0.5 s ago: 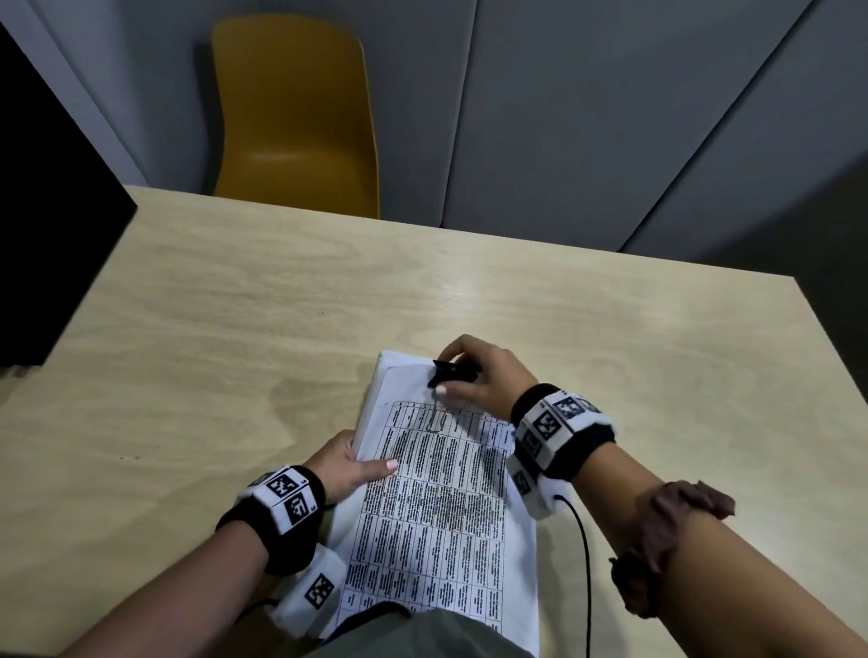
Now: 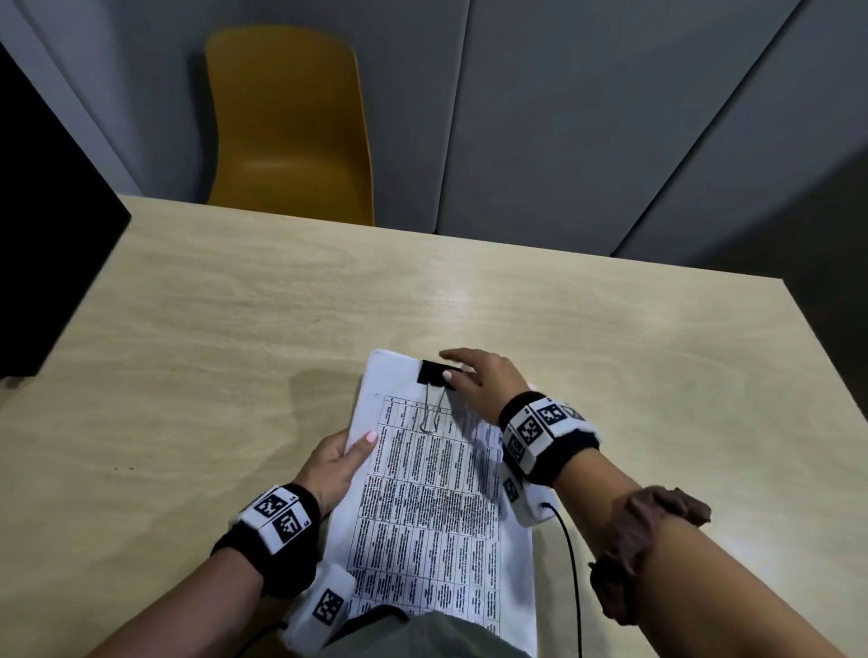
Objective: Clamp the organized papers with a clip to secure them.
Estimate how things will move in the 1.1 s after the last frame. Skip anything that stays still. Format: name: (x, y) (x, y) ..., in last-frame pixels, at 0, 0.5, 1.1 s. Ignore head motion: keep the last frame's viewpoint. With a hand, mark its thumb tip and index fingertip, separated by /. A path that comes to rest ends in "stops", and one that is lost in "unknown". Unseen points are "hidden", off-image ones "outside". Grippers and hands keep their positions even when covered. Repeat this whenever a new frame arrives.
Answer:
stack of printed papers: (431, 499) (401, 465) (401, 442)
black binder clip: (437, 376) (395, 351) (396, 339)
left hand: (383, 425)/(387, 427) (342, 396)/(345, 391) (330, 449)/(304, 407)
right hand: (446, 372)/(442, 352) (483, 435)/(487, 410) (483, 462)/(491, 424)

